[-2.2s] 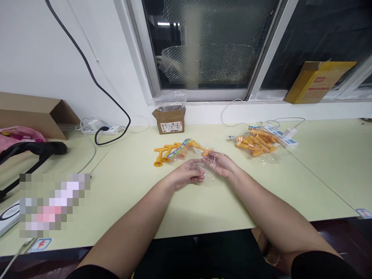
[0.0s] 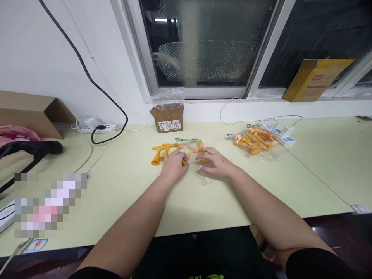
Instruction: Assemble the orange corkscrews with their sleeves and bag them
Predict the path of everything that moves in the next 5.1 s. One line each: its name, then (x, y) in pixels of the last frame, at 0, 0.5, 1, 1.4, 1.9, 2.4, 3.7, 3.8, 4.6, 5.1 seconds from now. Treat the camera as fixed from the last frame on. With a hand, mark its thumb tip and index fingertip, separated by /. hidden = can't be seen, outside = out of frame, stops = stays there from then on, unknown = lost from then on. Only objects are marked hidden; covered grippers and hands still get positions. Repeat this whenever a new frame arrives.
orange corkscrew with sleeve: (184, 157) (179, 154) (195, 159) (213, 157) (217, 151) (202, 156) (204, 148) (204, 148) (200, 146) (200, 146)
orange corkscrew with sleeve: (174, 146) (174, 146) (174, 146) (174, 146) (174, 146) (174, 146) (174, 146) (178, 146) (171, 143) (196, 151)
left hand: (187, 163)/(186, 162) (178, 152)/(177, 148) (185, 147)/(180, 148) (201, 162)/(198, 155) (203, 164)/(203, 160) (195, 161)/(200, 160) (187, 155)/(189, 152) (179, 154)/(181, 149) (171, 144)/(168, 142) (189, 149)/(185, 151)
right hand: (201, 169)/(197, 160) (203, 155)/(200, 148) (212, 156)/(205, 149) (226, 157)/(225, 156) (227, 151)/(225, 151) (208, 169)/(196, 167) (204, 160)/(206, 148) (204, 161)/(204, 149) (210, 163)/(212, 167) (207, 151)/(211, 141)

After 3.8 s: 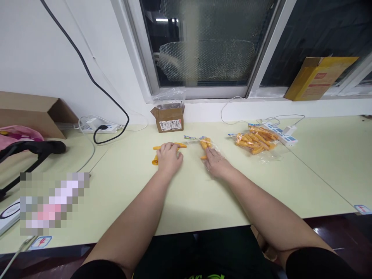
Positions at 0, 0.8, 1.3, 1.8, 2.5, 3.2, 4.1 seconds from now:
clear plastic bag with colorful header: (203, 150) (200, 151) (199, 150) (199, 150) (199, 150) (199, 150) (195, 150)
orange corkscrew with sleeve: (178, 146) (172, 143) (197, 150) (200, 152) (212, 148) (213, 166) (193, 146)
left hand: (179, 153)/(182, 149) (172, 144)/(168, 142) (190, 149)/(186, 150) (194, 153)/(188, 150) (203, 164)/(196, 149) (196, 155)/(196, 156) (201, 161)/(203, 162)
right hand: (204, 161)/(205, 149) (210, 163)/(213, 167) (207, 150)/(212, 141) (206, 150)/(207, 150) (217, 141)/(217, 144) (223, 178)/(215, 176) (198, 160)/(192, 151)

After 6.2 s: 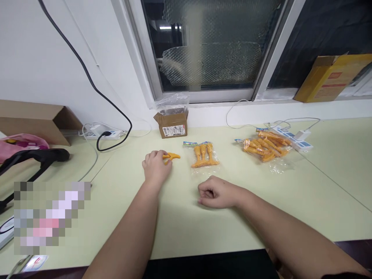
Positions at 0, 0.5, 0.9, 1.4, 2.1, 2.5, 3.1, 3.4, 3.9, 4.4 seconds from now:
orange corkscrew with sleeve: (168, 157) (169, 152) (207, 171) (232, 174) (216, 173) (206, 167) (196, 156) (191, 151) (196, 152) (197, 157)
left hand: (170, 161)/(169, 157) (171, 155)/(170, 153) (205, 176)/(204, 171) (201, 176)/(207, 175) (197, 167)/(204, 169) (197, 171)/(206, 160) (195, 172)/(210, 161) (198, 175)/(216, 165) (203, 179)/(218, 173) (165, 164)/(159, 156)
right hand: (201, 204)/(212, 201) (204, 184)/(210, 184) (213, 170)/(209, 162) (234, 164)/(234, 165) (218, 182)/(212, 180) (210, 176)/(206, 176) (205, 169)/(197, 161) (202, 167)/(198, 157) (204, 165)/(203, 156) (208, 168)/(209, 155)

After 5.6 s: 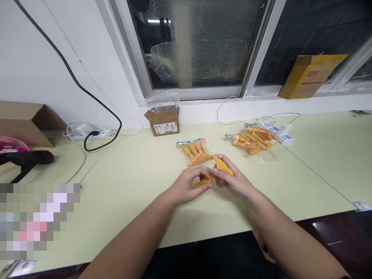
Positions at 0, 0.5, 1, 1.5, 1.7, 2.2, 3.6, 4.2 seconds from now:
clear plastic bag with colorful header: (195, 153) (195, 153) (195, 153) (197, 155) (197, 155) (196, 156) (184, 162) (187, 165)
orange corkscrew with sleeve: (204, 148) (204, 148) (204, 148) (204, 148) (204, 148) (204, 148) (190, 154) (191, 158)
orange corkscrew with sleeve: (199, 150) (199, 150) (199, 150) (199, 150) (199, 150) (199, 150) (187, 159) (189, 161)
orange corkscrew with sleeve: (194, 151) (194, 151) (194, 151) (194, 151) (194, 151) (194, 151) (182, 163) (185, 166)
orange corkscrew with sleeve: (188, 153) (188, 153) (188, 153) (188, 153) (188, 153) (188, 153) (177, 169) (183, 172)
orange corkscrew with sleeve: (213, 173) (227, 181) (219, 180) (224, 178) (216, 177) (209, 161) hidden (195, 165)
left hand: (212, 187)/(210, 182) (206, 178)/(206, 168) (211, 184)/(210, 176) (198, 170)/(200, 165) (199, 164)/(200, 166) (204, 166)/(205, 168) (207, 169)/(210, 171) (171, 152)/(170, 151)
right hand: (213, 170)/(211, 160) (241, 186)/(237, 184) (232, 180)/(228, 181) (234, 189)/(226, 186) (224, 193)/(215, 187) (217, 174)/(210, 162) (204, 165)/(203, 162) (205, 160)/(206, 161)

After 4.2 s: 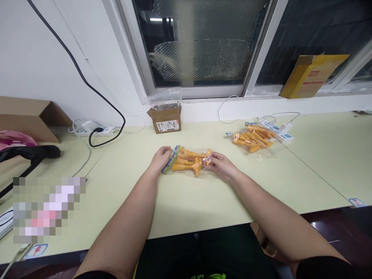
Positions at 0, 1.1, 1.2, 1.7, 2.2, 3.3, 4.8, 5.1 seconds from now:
clear plastic bag with colorful header: (188, 161) (195, 162) (195, 163) (191, 168) (196, 184) (200, 175) (197, 170) (179, 166)
orange corkscrew with sleeve: (192, 154) (196, 155) (196, 155) (190, 161) (187, 179) (189, 178) (185, 173) hidden
orange corkscrew with sleeve: (189, 157) (196, 159) (196, 159) (191, 165) (193, 180) (196, 177) (192, 172) hidden
orange corkscrew with sleeve: (186, 162) (195, 163) (195, 163) (191, 170) (200, 180) (203, 175) (200, 172) hidden
orange corkscrew with sleeve: (184, 167) (193, 167) (193, 167) (191, 175) (207, 183) (211, 177) (209, 172) hidden
orange corkscrew with sleeve: (195, 161) (199, 161) (199, 161) (195, 166) (198, 175) (204, 169) (196, 165) hidden
left hand: (173, 149)/(172, 148) (181, 155)/(181, 151) (181, 154)/(181, 151) (181, 159)/(185, 150) (195, 159)/(194, 163) (189, 151)/(185, 148) (170, 141)/(170, 146) (159, 142)/(159, 148)
right hand: (205, 157)/(206, 157) (215, 149)/(207, 151) (219, 145)/(207, 152) (211, 157)/(208, 157) (211, 157)/(211, 157) (214, 153)/(211, 149) (211, 146)/(212, 136) (197, 176)/(201, 164)

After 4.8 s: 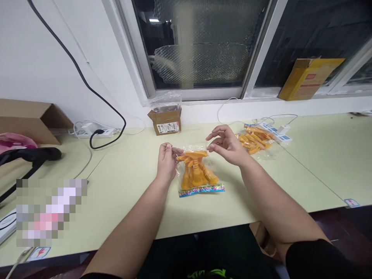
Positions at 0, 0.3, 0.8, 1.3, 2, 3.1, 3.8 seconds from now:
clear plastic bag with colorful header: (198, 172) (181, 168) (180, 164) (188, 167) (189, 170) (183, 163) (182, 164)
orange corkscrew with sleeve: (187, 175) hidden hidden hidden (178, 173) (175, 167) (173, 167)
orange corkscrew with sleeve: (193, 174) hidden hidden hidden (184, 172) (180, 165) (178, 165)
orange corkscrew with sleeve: (201, 174) hidden hidden hidden (191, 171) (186, 162) (184, 163)
orange corkscrew with sleeve: (209, 174) hidden hidden hidden (200, 171) (193, 161) (191, 163)
orange corkscrew with sleeve: (197, 167) hidden hidden hidden (192, 165) (183, 158) (182, 158)
left hand: (172, 143)/(171, 148) (160, 145)/(160, 150) (159, 143)/(159, 146) (177, 146)/(176, 154) (179, 145)/(177, 154) unknown
right hand: (211, 148)/(212, 139) (198, 178)/(202, 166) (195, 173)/(196, 166) (194, 169)/(196, 157) (196, 165)/(201, 162) (199, 159)/(202, 161) (202, 157)/(201, 154)

